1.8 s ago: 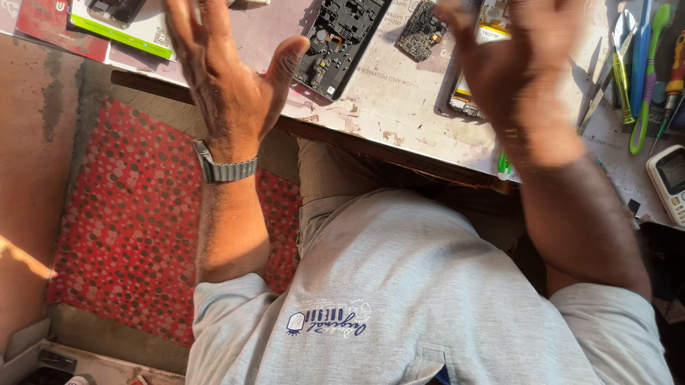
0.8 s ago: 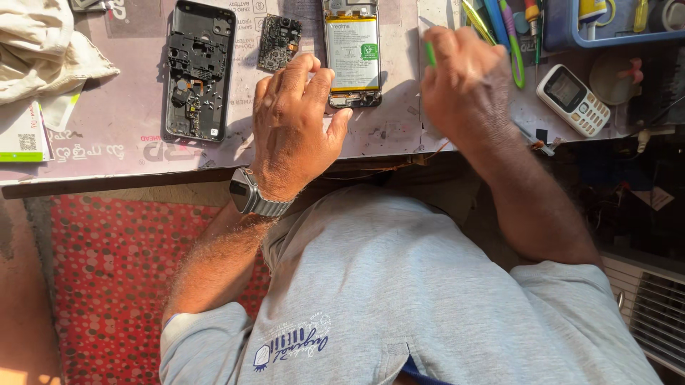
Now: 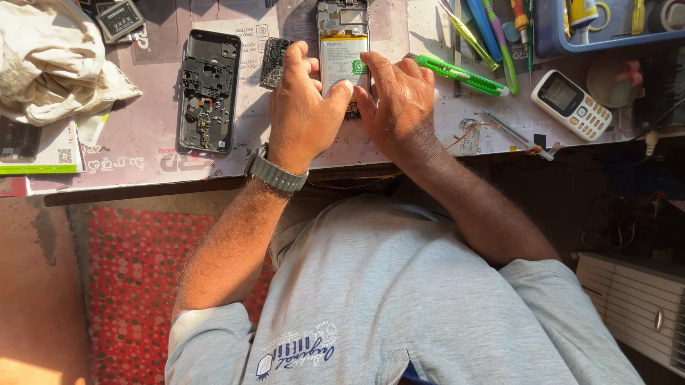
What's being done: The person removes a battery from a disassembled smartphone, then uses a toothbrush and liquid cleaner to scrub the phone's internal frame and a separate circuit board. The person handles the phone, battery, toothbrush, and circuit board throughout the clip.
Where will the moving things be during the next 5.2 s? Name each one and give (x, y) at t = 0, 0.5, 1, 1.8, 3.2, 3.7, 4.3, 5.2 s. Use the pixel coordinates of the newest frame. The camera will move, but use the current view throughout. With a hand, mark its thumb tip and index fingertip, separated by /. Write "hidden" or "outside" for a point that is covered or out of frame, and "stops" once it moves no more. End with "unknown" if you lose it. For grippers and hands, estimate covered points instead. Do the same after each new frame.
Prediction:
smartphone frame with screen: (344, 56) (330, 55) (332, 58) (262, 48) (337, 52) (338, 57) (332, 60) (326, 54)
yellow-edged phone battery with green pull tab: (345, 66) (338, 66) (341, 68) (264, 53) (346, 62) (346, 67) (342, 70) (336, 66)
left hand: (345, 85)/(303, 46) (343, 76)/(302, 37) (321, 60)/(299, 48) (237, 38)/(250, 25) (314, 46)/(354, 34) (319, 57)/(350, 39) (315, 48)/(349, 36) (309, 36)/(354, 26)
right hand: (357, 94)/(365, 55) (356, 91)/(367, 54) (357, 89)/(369, 59) (362, 85)/(368, 59) (367, 66)/(380, 45) (372, 62)/(382, 43) (365, 63)/(367, 53) (364, 61)/(371, 45)

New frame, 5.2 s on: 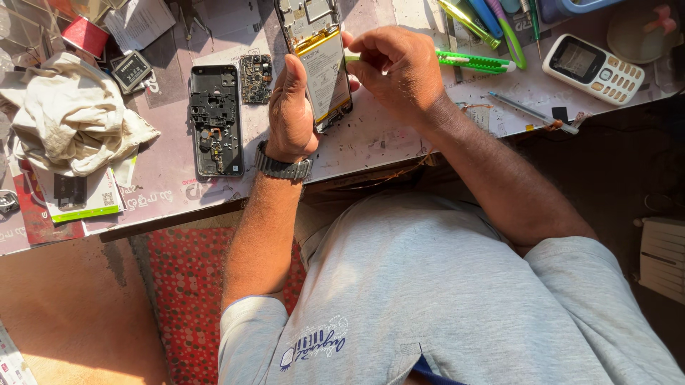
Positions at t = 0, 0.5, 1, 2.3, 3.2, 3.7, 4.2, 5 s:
left hand: (285, 58)/(332, 35) (284, 60)/(336, 37) (279, 55)/(332, 38) (276, 56)/(332, 41) (276, 58)/(335, 44) (270, 57)/(333, 45) stops
right hand: (352, 65)/(355, 49) (351, 66)/(358, 68) (349, 63)/(357, 70) (348, 64)/(357, 72) (350, 67)/(355, 74) (351, 65)/(356, 74) (351, 64)/(354, 72) (355, 60)/(354, 63)

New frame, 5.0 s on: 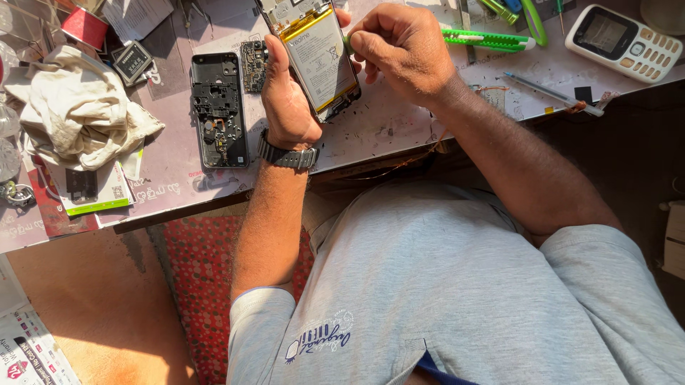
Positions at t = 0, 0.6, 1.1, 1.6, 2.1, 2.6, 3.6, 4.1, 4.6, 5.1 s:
smartphone frame with screen: (311, 45) (316, 53) (317, 55) (312, 53) (315, 53) (316, 53) (317, 57) stops
yellow-edged phone battery with green pull tab: (319, 59) (321, 64) (321, 65) (319, 70) (322, 77) stops
left hand: (261, 43)/(327, 23) (262, 42)/(322, 26) (260, 44)/(323, 28) (266, 39)/(326, 22) (269, 45)/(328, 26) (271, 49)/(322, 31) (273, 54)/(328, 28) (267, 58)/(332, 28) (269, 57)/(330, 29) (274, 64)/(332, 30)
right hand: (355, 37)/(355, 41) (360, 38)/(357, 48) (360, 50)/(352, 49) (349, 65)/(351, 54) (344, 68)/(356, 59) (346, 64)/(358, 59) (356, 59)/(361, 55) (338, 99)/(357, 62) (350, 62)/(360, 58) (335, 97)/(354, 56)

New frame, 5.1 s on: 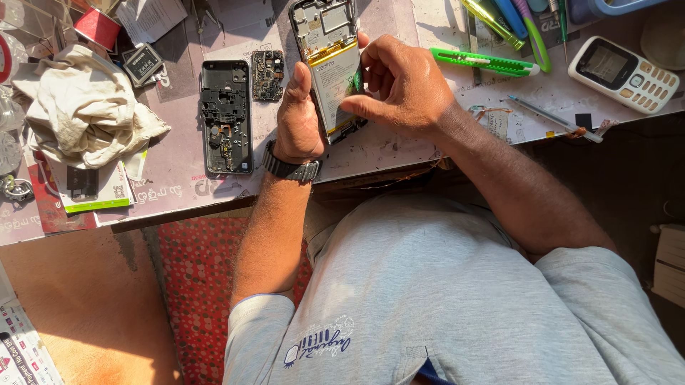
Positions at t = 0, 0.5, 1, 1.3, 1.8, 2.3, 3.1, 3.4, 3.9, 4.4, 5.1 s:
smartphone frame with screen: (330, 70) (327, 69) (326, 69) (328, 71) (325, 78) (324, 78) (325, 74) (327, 73) (328, 75) (325, 75) (308, 56)
yellow-edged phone battery with green pull tab: (336, 87) (335, 85) (335, 85) (336, 88) (336, 94) (335, 94) (335, 94) (336, 93) (338, 94) (337, 94) (312, 69)
left hand: (292, 72)/(349, 43) (295, 67)/(343, 41) (291, 66)/(342, 43) (289, 66)/(344, 46) (282, 63)/(341, 43) (276, 62)/(340, 44) (275, 60)/(342, 44) (279, 60)/(348, 50) (282, 63)/(348, 49) (273, 58)/(345, 48) (244, 57)/(315, 18)
right hand: (347, 106)/(367, 68) (357, 80)/(367, 67) (350, 85)/(377, 69) (352, 83)/(376, 79) (351, 89)/(372, 84) (350, 93)/(367, 86) (353, 97)/(362, 86) (357, 95)/(374, 91) (359, 95)/(378, 92) (361, 86)/(373, 84) (328, 112)/(330, 88)

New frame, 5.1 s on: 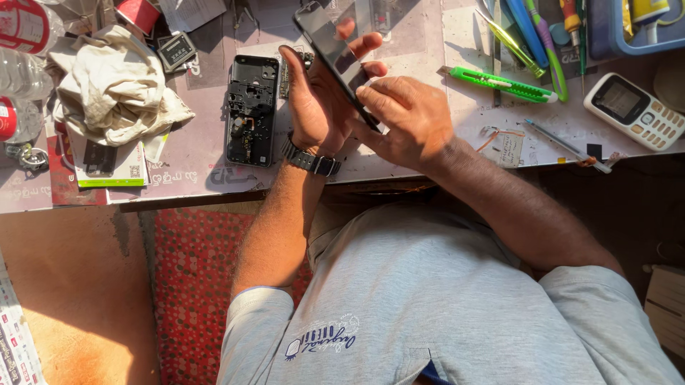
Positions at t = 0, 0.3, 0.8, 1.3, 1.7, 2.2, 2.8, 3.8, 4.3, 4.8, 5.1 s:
smartphone frame with screen: (340, 62) (323, 76) (351, 42) (343, 65) (346, 67) (348, 73) (354, 72) (355, 75) (357, 74) (356, 74) (341, 68)
yellow-edged phone battery with green pull tab: (342, 75) (347, 70) (355, 62) (352, 84) (355, 84) (360, 92) (365, 89) (369, 94) (370, 94) (370, 93) (387, 82)
left hand: (278, 56)/(349, 27) (255, 58)/(346, 22) (268, 55)/(337, 25) (306, 50)/(366, 26) (314, 51)/(368, 41) (299, 61)/(370, 36) (306, 31)/(378, 22) (306, 42)/(380, 28) (306, 40)/(380, 29) (304, 39)/(376, 28) (291, 26)/(361, 26)
right hand: (353, 117)/(360, 93) (338, 139)/(339, 111) (373, 90)/(375, 64) (370, 94)/(372, 65) (378, 71)/(388, 65) (373, 90)/(386, 75) (382, 86)/(390, 82) (386, 88)/(401, 92) (386, 88)/(400, 92) (388, 87)/(406, 94) (408, 85)/(413, 99)

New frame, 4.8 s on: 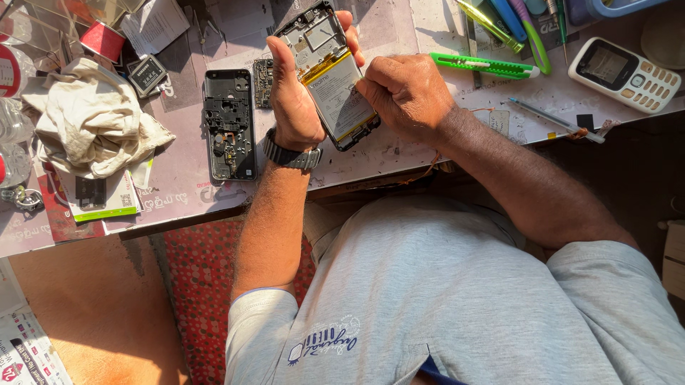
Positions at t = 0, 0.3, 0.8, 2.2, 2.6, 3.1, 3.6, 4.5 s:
smartphone frame with screen: (326, 75) (310, 71) (327, 73) (334, 77) (334, 77) (334, 77) (341, 73) (340, 64)
yellow-edged phone battery with green pull tab: (338, 95) (355, 81) (387, 47) (239, 83) (147, 117) (166, 118) stops
left hand: (263, 49)/(337, 26) (247, 38)/(321, 27) (272, 33)/(324, 25) (222, 97)/(227, 90) (129, 110)/(119, 106) (107, 172)/(9, 179) (335, 104)/(314, 83) (325, 77)/(320, 62)
right hand: (359, 86)/(378, 90) (379, 81)/(386, 95) (415, 35)/(416, 19) (349, 67)/(354, 39) (349, 63)/(359, 50) (382, 22)/(382, 17) (359, 79)/(362, 53) (368, 65)/(361, 54)

